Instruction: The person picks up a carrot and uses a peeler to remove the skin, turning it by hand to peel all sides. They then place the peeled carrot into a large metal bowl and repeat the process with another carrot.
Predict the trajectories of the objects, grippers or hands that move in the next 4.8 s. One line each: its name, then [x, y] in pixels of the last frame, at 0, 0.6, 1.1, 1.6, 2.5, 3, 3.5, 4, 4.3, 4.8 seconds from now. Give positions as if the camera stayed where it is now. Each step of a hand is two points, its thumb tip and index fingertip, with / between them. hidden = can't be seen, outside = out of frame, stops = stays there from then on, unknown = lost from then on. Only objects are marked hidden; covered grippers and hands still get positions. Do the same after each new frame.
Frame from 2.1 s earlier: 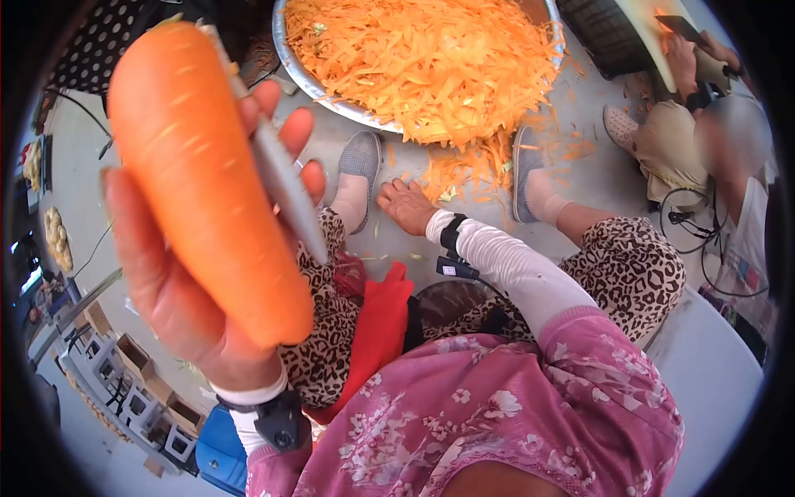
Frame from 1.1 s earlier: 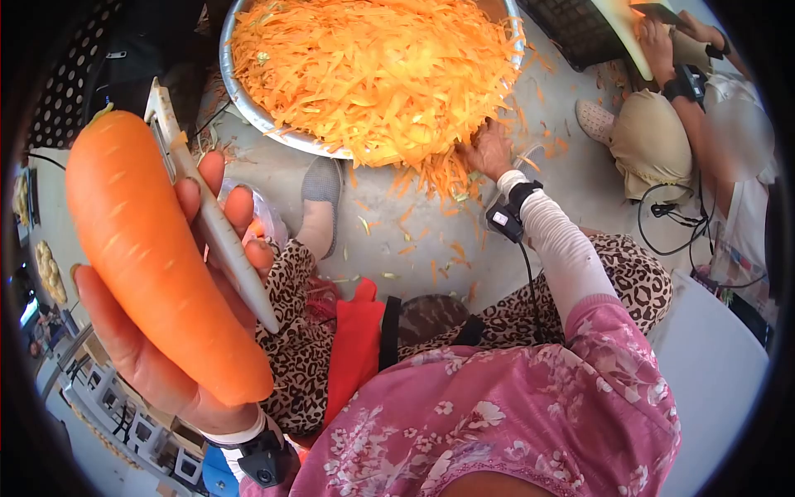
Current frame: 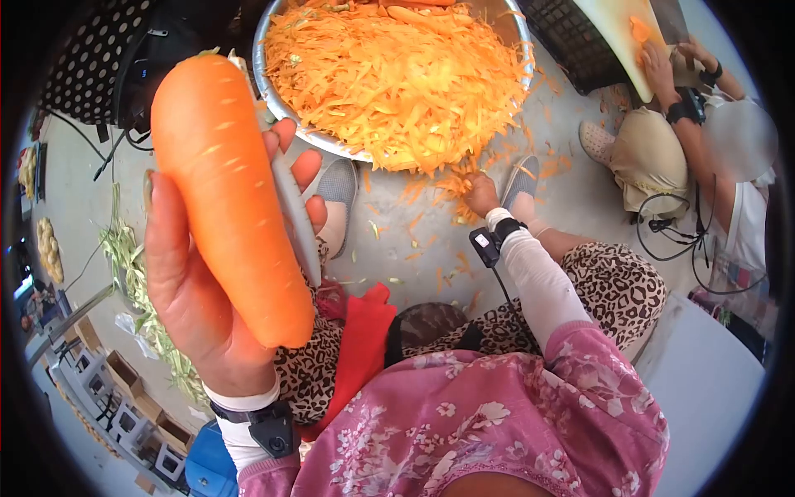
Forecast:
large orange carrot: [227, 199] [161, 243] [165, 252] [214, 224] [307, 163] [330, 141] [311, 160] [287, 167] [307, 170] [353, 144]
white vegetable peeler: [283, 184] [201, 249] [207, 260] [265, 235] [361, 160] [370, 133] [357, 147] [341, 158] [358, 160] [392, 142]
large clump of carrot peelings: [460, 184] [409, 161] hidden hidden hidden hidden hidden hidden hidden hidden
left hand: [146, 186]/[255, 125] [95, 226]/[140, 175] [100, 242]/[148, 180] [133, 201]/[206, 139] [233, 122]/[338, 100] [273, 110]/[358, 103] [238, 139]/[343, 112] [213, 153]/[319, 117] [235, 141]/[327, 108] [300, 110]/[377, 104]
right hand: [467, 192]/[462, 176] [445, 146]/[440, 117] [424, 83]/[426, 74] [518, 100]/[519, 100] [507, 157]/[511, 151] [514, 143]/[527, 136] [437, 193]/[430, 182] [423, 189]/[414, 183] [493, 186]/[489, 174] [539, 163]/[553, 159]

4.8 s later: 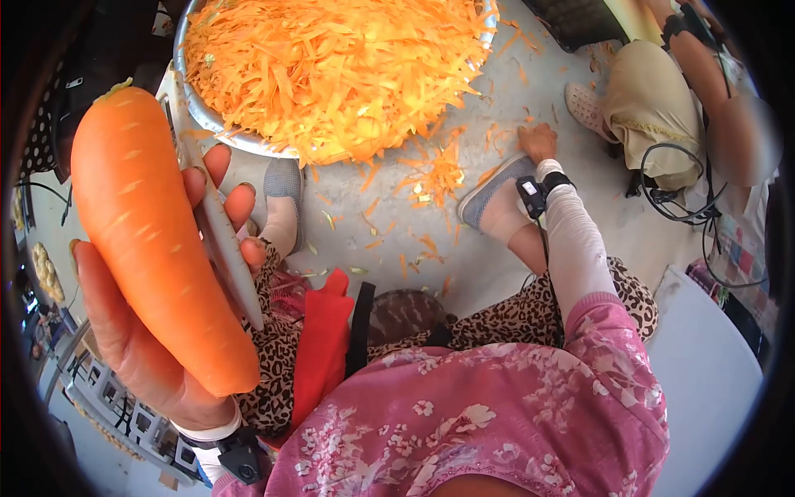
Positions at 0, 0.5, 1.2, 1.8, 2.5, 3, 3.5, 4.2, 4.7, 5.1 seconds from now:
large orange carrot: [153, 244] [162, 266] [149, 290] [133, 307] [116, 346] [126, 342] [118, 306] [122, 315] [101, 352] [95, 327]
white vegetable peeler: [210, 209] [213, 239] [195, 266] [174, 313] hidden hidden [149, 289] [155, 317] hidden hidden
small clump of carrot peelings: [436, 178] [422, 184] [417, 186] [424, 199] hidden hidden hidden hidden hidden hidden
left hand: [86, 243]/[181, 163] [87, 267]/[176, 178] [81, 292]/[161, 210] [65, 310]/[109, 221] [57, 345]/[75, 271] [63, 338]/[91, 268] [66, 310]/[114, 239] [63, 314]/[106, 241] [54, 348]/[59, 287] [53, 327]/[69, 259]
right hand: [518, 130]/[535, 124] [420, 162]/[423, 151] [421, 210]/[415, 172] [435, 206]/[423, 196] [438, 48]/[434, 22] [447, 163]/[455, 155] [432, 152]/[449, 137] [391, 200]/[386, 191] [342, 102]/[340, 72] [360, 105]/[340, 51]

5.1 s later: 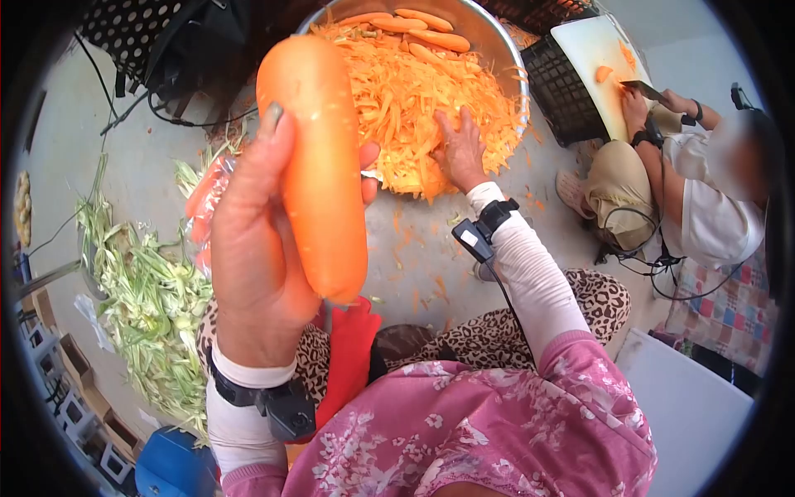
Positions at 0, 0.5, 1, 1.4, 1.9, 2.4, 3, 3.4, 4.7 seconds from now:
large orange carrot: [318, 165] [342, 155] [349, 167] [347, 155] [339, 152] [344, 149] [493, 122] [529, 154] [464, 130]
white vegetable peeler: hidden hidden hidden hidden hidden hidden [443, 8] [504, 53] [546, 92]
left hand: [261, 121]/[319, 103] [292, 109]/[340, 103] [301, 113]/[352, 100] [306, 109]/[358, 102] [298, 89]/[349, 90] [305, 66]/[369, 66] [516, 76]/[509, 64] [561, 148]/[549, 124] [431, 62]/[489, 89]
right hand: [438, 155]/[440, 114] [461, 118]/[449, 101] [445, 165]/[444, 131] [439, 137]/[432, 128] [461, 127]/[450, 118] [497, 105]/[495, 99] [504, 136]/[459, 119] [525, 150]/[496, 141] [565, 127]/[561, 132]

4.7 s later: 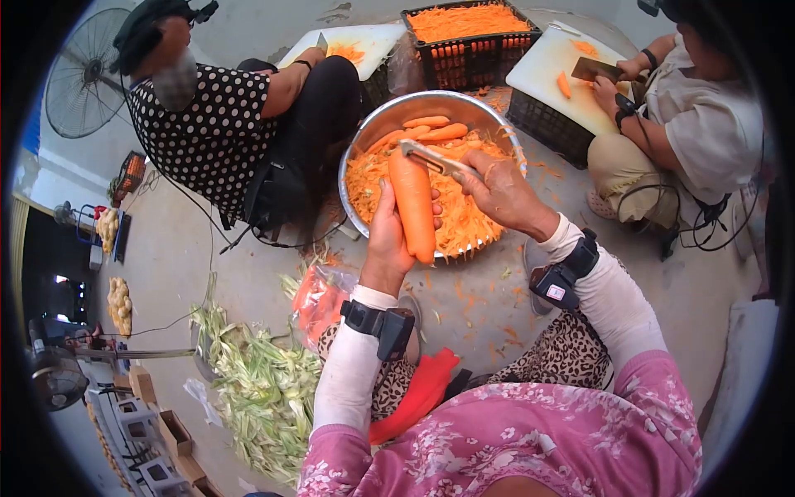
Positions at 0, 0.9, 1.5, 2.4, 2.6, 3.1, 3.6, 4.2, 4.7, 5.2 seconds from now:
large orange carrot: [412, 205] [403, 219] [406, 210] [403, 210] [400, 213] [399, 210] [402, 211] [404, 208] [417, 212] [399, 207]
white vegetable peeler: [441, 162] [428, 163] [447, 146] [409, 195] [414, 175] [434, 156] [415, 182] [419, 190] [458, 154] [414, 204]
left hand: [379, 181]/[419, 177] [375, 187]/[418, 193] [372, 183]/[410, 184] [368, 187]/[406, 188] [367, 186]/[408, 189] [363, 185]/[409, 184] [370, 183]/[411, 185] [369, 183]/[411, 183] [385, 182]/[427, 187] [363, 182]/[407, 182]
right hand: [462, 173]/[467, 176] [446, 177]/[456, 173] [464, 162]/[473, 161] [432, 208]/[440, 199] [436, 187]/[443, 179] [449, 171]/[458, 171] [438, 194]/[448, 188] [441, 200]/[443, 193] [470, 164]/[477, 161] [438, 213]/[446, 206]

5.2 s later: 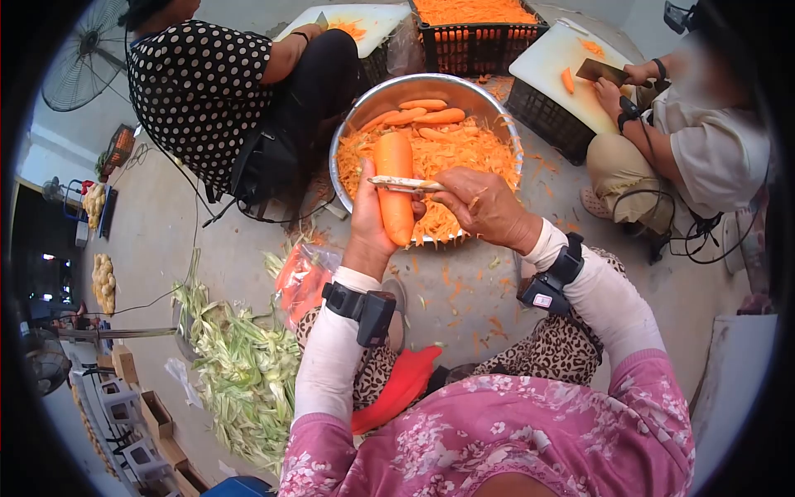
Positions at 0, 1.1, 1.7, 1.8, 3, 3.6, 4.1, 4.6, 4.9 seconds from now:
large orange carrot: [395, 188] [401, 191] [396, 185] [396, 185] [414, 187] [407, 189] [396, 181] [413, 187] [408, 183]
white vegetable peeler: [414, 185] [429, 136] [416, 189] [416, 187] [460, 130] [437, 136] [423, 171] [458, 133] [454, 127]
left hand: [360, 159]/[405, 162] [373, 157]/[415, 162] [363, 158]/[406, 159] [363, 157]/[406, 158] [386, 154]/[425, 165] [382, 155]/[422, 167] [366, 157]/[407, 161] [386, 153]/[430, 167] [377, 152]/[421, 160]
right hand: [438, 196]/[447, 190] [452, 156]/[458, 150] [440, 200]/[444, 189] [440, 200]/[444, 190] [474, 144]/[480, 144] [458, 152]/[463, 148] [443, 187]/[448, 178] [474, 146]/[476, 141] [468, 147]/[468, 138]

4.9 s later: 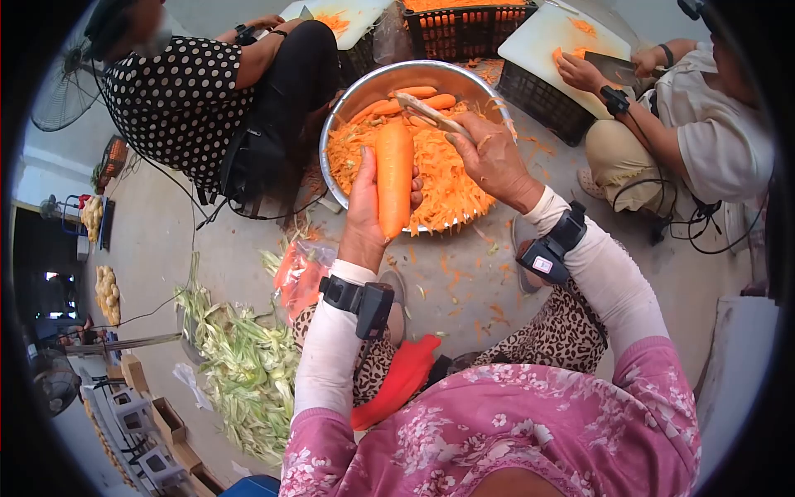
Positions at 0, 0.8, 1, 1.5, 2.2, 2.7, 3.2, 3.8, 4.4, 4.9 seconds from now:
large orange carrot: [394, 178] [398, 188] [406, 188] [384, 180] [396, 177] [381, 173] [371, 172] [379, 171] [403, 180] [380, 177]
white vegetable peeler: [439, 117] [419, 137] [446, 147] [409, 177] [446, 124] [434, 160] [436, 166] [410, 156] [442, 126] [403, 181]
left hand: [360, 149]/[406, 153] [372, 155]/[410, 162] [379, 156]/[420, 166] [350, 155]/[393, 155] [371, 152]/[403, 154] [370, 150]/[372, 143] [349, 150]/[368, 141] [347, 152]/[383, 147] [375, 154]/[415, 160] [348, 153]/[388, 152]
right hand: [453, 137]/[453, 128] [442, 153]/[450, 150] [461, 152]/[466, 152] [432, 191]/[430, 178] [456, 141]/[458, 139] [445, 165]/[447, 166] [449, 175]/[453, 174] [429, 175]/[430, 170] [458, 141]/[465, 141] [430, 199]/[429, 186]

